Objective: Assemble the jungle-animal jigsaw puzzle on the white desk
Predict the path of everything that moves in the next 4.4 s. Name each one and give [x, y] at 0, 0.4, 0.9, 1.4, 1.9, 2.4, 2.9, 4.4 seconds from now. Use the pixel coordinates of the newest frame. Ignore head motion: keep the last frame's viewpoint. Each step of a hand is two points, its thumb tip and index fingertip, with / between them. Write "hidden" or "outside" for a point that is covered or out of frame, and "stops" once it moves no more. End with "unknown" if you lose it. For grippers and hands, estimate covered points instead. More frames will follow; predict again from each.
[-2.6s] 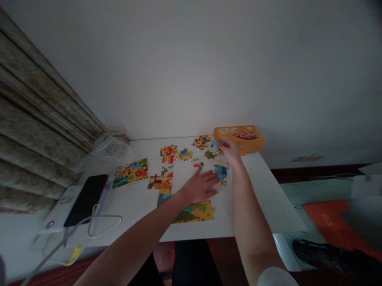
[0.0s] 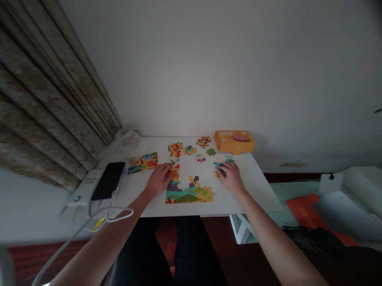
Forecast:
rainbow and cloud puzzle piece: [201, 159] [201, 159] [200, 160] [200, 164] [200, 164] [200, 164] [200, 164] [191, 164]
right hand: [217, 170]/[217, 169] [207, 165]/[203, 161] [199, 164]/[198, 155] [200, 166]/[198, 160] [187, 153]/[189, 147] [205, 151]/[204, 150] [208, 157]/[206, 156] [192, 167]/[189, 158]

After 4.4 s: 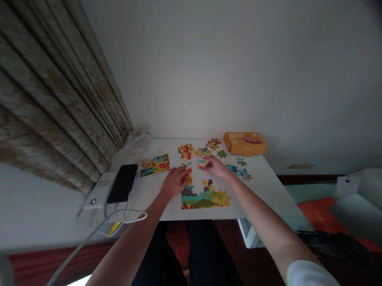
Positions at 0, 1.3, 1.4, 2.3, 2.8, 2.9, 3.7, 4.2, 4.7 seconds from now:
rainbow and cloud puzzle piece: [203, 166] [195, 167] stops
cloud and treetop puzzle piece: [241, 162] [241, 162] [241, 162] [241, 162] [241, 162] [241, 162] [241, 161] [245, 161] [211, 164]
left hand: [186, 178]/[189, 172] [191, 174]/[194, 167] [191, 174]/[194, 168] [183, 170]/[187, 164] [178, 171]/[182, 162] [176, 171]/[181, 162] [171, 166]/[173, 163] [181, 168]/[185, 166] [190, 174]/[195, 170]
right hand: [204, 169]/[201, 160] [202, 166]/[199, 165] [202, 166]/[199, 165] [247, 162]/[246, 160] [241, 165]/[241, 162] [241, 165]/[242, 162] [244, 163]/[248, 160] [248, 162]/[251, 160] [212, 166]/[210, 159]

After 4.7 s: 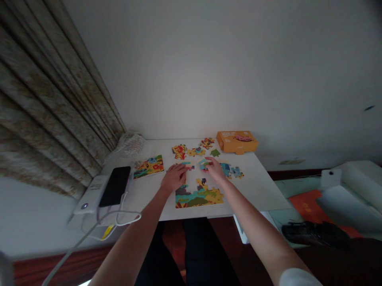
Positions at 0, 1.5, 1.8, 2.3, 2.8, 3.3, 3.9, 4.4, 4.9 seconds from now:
cloud and treetop puzzle piece: [204, 164] [238, 160] [236, 161] stops
left hand: [184, 174]/[189, 170] [221, 179]/[223, 169] [228, 176]/[229, 168] [228, 174]/[227, 167] [228, 174]/[227, 167] [228, 174]/[227, 168] [184, 170]/[186, 168] [171, 176]/[175, 170] [169, 177]/[175, 170]
right hand: [205, 165]/[204, 159] [239, 162]/[240, 154] [237, 162]/[236, 156] [235, 165]/[234, 158] [233, 162]/[235, 158] [234, 162]/[235, 158] [236, 158]/[237, 161] [213, 156]/[214, 155] [201, 155]/[203, 148]

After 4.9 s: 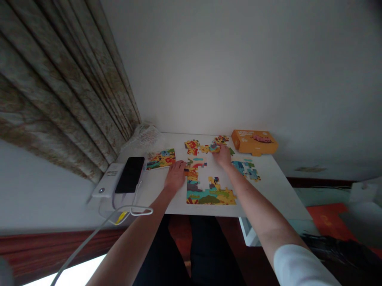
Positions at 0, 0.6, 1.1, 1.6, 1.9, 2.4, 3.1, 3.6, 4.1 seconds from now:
yellow puzzle piece with gray and blue patch: [215, 149] [215, 169] [202, 179] [200, 180] [199, 180] [199, 180] [199, 178] [203, 180] [203, 180]
left hand: [181, 172]/[187, 164] [187, 173]/[192, 168] [193, 178]/[194, 168] [193, 178]/[194, 168] [192, 177]/[194, 169] [191, 175]/[194, 170] [202, 199]/[207, 188] stops
right hand: [214, 152]/[217, 145] [217, 167]/[217, 164] [202, 177]/[200, 175] [203, 179]/[202, 176] [202, 188]/[199, 183] [203, 188]/[199, 185] [209, 184]/[203, 181] [210, 176]/[206, 175] [213, 155]/[212, 157]

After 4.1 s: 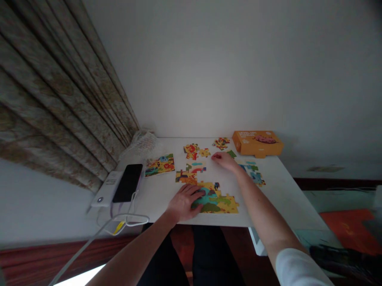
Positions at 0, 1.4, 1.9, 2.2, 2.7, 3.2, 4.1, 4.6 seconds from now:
yellow and red animal puzzle piece: [220, 144] [218, 143] [221, 165] [217, 169] [215, 176] stops
left hand: [201, 205]/[207, 195] [200, 203]/[205, 194] [200, 202]/[205, 194] [208, 196]/[210, 191] [216, 198]/[216, 189] [215, 200]/[217, 196] [204, 199]/[208, 196] [193, 203]/[195, 196]
right hand: [213, 159]/[213, 161] [216, 142]/[216, 140] [221, 165]/[217, 157] [218, 171]/[216, 166] [215, 177]/[212, 173] [215, 177]/[212, 172] [214, 178]/[212, 172] [215, 173]/[213, 169]

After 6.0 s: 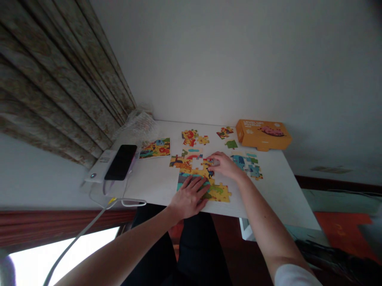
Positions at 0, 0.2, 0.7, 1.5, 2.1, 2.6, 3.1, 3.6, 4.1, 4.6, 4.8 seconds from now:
left hand: [207, 200]/[210, 187] [207, 200]/[210, 187] [207, 200]/[210, 187] [207, 200]/[210, 187] [207, 200]/[210, 187] [201, 191]/[204, 183] [205, 192]/[207, 179] stops
right hand: [208, 168]/[205, 160] [208, 168]/[204, 162] [208, 168]/[205, 162] [208, 169]/[205, 162] [207, 169]/[204, 163] [207, 165]/[206, 162] [208, 153]/[207, 152] [194, 158]/[189, 150] [195, 157]/[190, 151] [192, 150]/[193, 153] [192, 149]/[193, 151]

